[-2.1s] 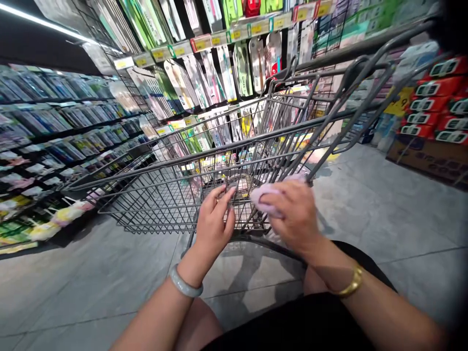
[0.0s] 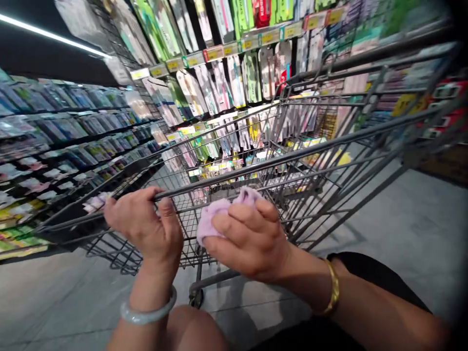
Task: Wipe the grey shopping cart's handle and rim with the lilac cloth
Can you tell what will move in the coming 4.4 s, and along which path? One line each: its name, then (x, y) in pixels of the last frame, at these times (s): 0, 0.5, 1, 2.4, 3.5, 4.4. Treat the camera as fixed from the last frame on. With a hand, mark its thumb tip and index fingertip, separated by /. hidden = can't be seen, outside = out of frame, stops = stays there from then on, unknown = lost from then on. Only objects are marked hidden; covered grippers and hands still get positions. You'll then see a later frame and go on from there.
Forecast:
lilac cloth: (221, 214) (221, 203) (314, 163) (225, 207) (164, 233) (204, 234)
grey wire shopping cart: (241, 185) (245, 190) (251, 197) (220, 181) (166, 226) (190, 215)
right hand: (214, 240)/(208, 239) (221, 238)/(195, 221) (281, 181)/(271, 169) (212, 234)/(208, 236) (155, 255)/(153, 254) (199, 260)/(196, 262)

